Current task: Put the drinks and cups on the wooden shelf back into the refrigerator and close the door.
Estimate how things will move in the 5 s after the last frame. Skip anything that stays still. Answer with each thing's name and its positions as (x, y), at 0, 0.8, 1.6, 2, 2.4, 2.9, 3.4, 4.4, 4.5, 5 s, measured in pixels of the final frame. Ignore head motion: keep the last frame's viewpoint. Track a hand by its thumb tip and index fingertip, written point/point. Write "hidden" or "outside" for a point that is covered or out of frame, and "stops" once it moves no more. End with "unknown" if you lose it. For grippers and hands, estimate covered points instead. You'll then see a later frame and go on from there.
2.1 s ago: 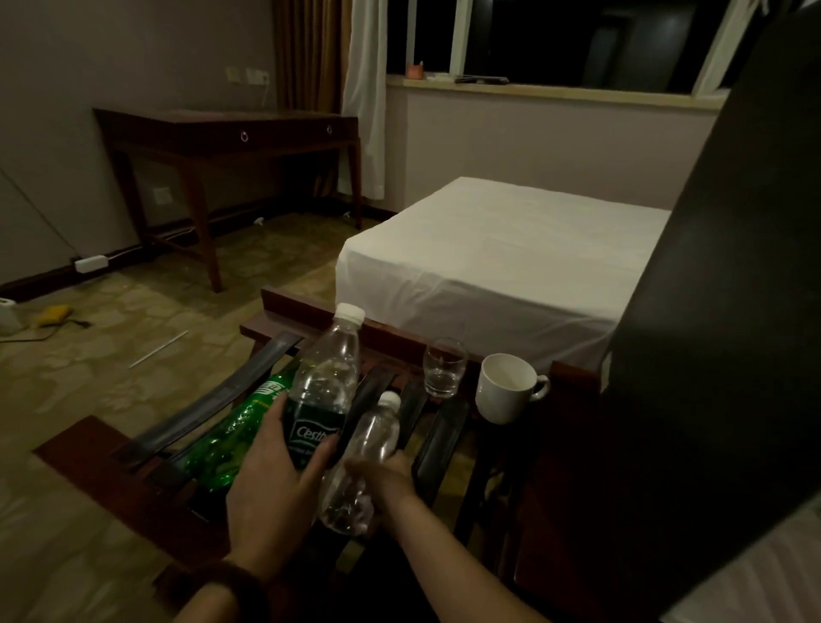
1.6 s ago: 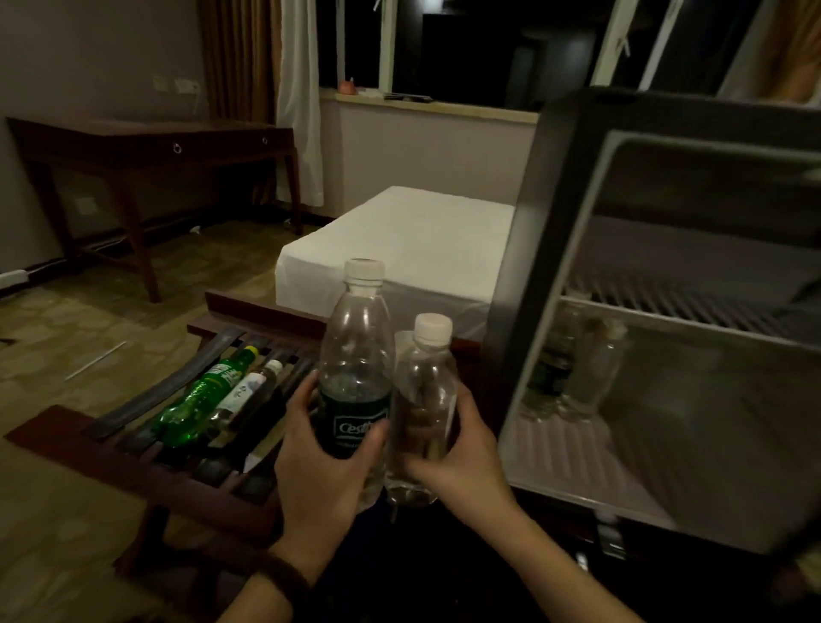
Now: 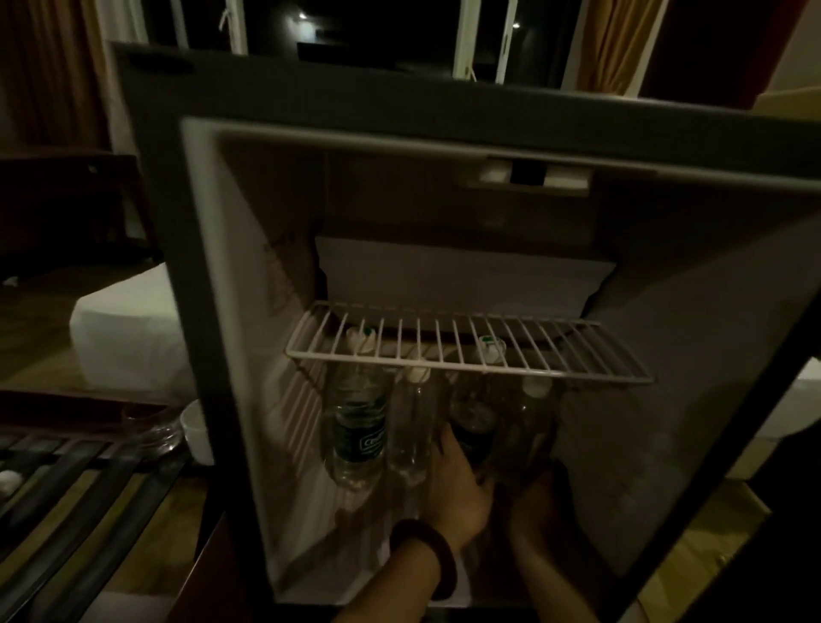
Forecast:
green Sprite bottle with yellow cap: outside outside outside outside outside outside outside (409, 450) (407, 451) (344, 450)
clear bottle with white label: outside outside outside outside outside outside outside (470, 475) (465, 473) (411, 467)
left hand: (499, 466)/(450, 408) outside outside outside outside outside outside (435, 487)/(385, 434) (432, 486)/(384, 435) (374, 487)/(320, 435)

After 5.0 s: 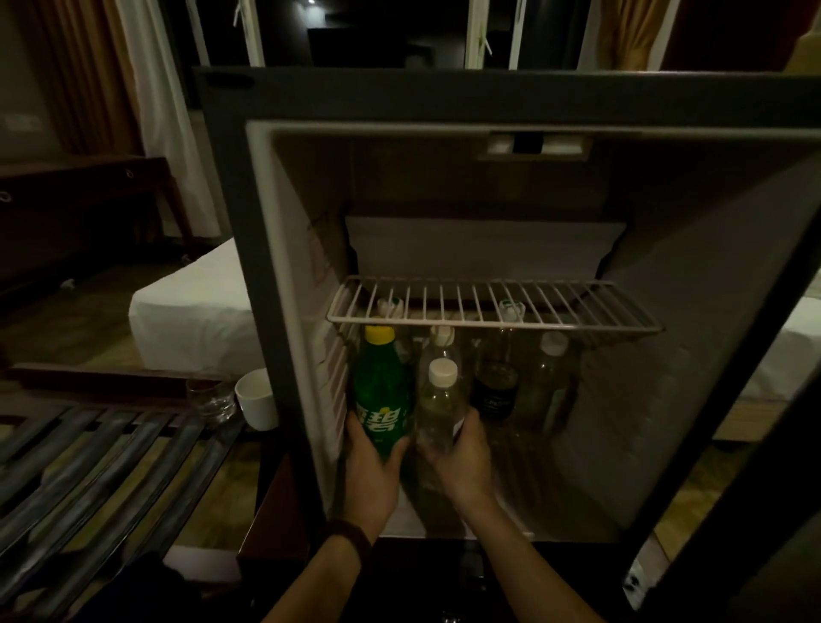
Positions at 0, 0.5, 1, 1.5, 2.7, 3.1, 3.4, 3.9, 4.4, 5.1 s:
clear drinking glass: (212, 399) (212, 399) (212, 399) (210, 395) outside (291, 479) (427, 328) (445, 257) stops
white ceramic mug: (258, 399) (258, 399) (258, 399) (265, 394) (140, 436) (448, 437) (550, 311) (544, 258) stops
black mini fridge door: (757, 540) (757, 540) (757, 540) (757, 540) (757, 540) (757, 540) (757, 540) (757, 540) (757, 540) outside
left hand: (408, 437)/(358, 395) (389, 504)/(382, 458) (195, 483)/(179, 449) (213, 408)/(171, 390) (66, 489)/outside (351, 529)/(272, 382) (485, 322)/(378, 242) (483, 260)/(417, 221) (501, 300)/(410, 234) outside
right hand: (414, 435)/(448, 404) (395, 498)/(419, 451) (201, 526)/(234, 473) (231, 411)/(301, 387) (54, 494)/(182, 375) (376, 491)/(478, 358) (498, 330)/(596, 255) (506, 257)/(580, 226) (559, 301)/(642, 224) outside

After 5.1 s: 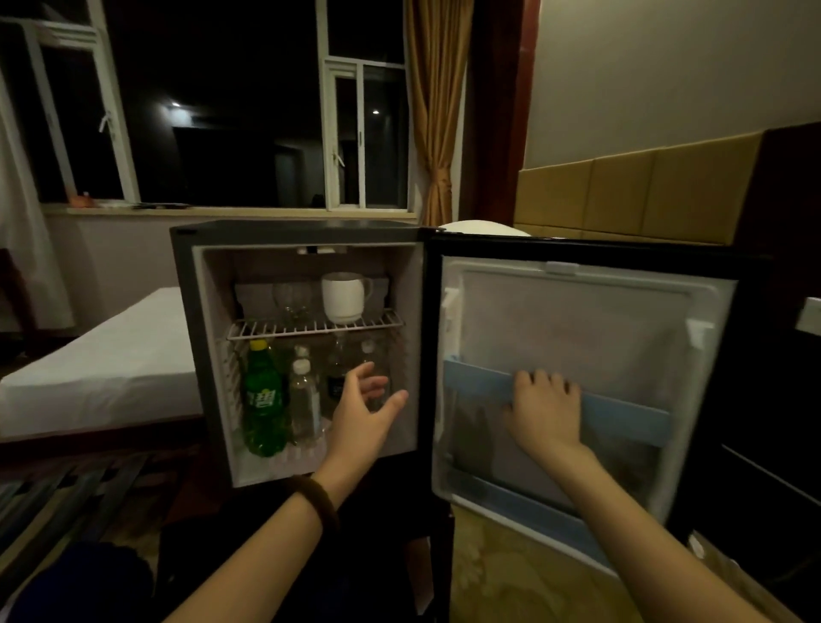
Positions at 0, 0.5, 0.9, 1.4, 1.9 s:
black mini fridge door: (571, 398) (499, 444) (416, 449) (346, 401) (344, 386)
left hand: (404, 389)/(375, 362) (474, 435)/(441, 407) (372, 436)/(350, 387) (181, 355)/(158, 331) (200, 254)/(146, 230)
right hand: (506, 402)/(519, 382) (571, 456)/(568, 386) (462, 477)/(465, 394) (243, 416)/(249, 339) (263, 269)/(273, 231)

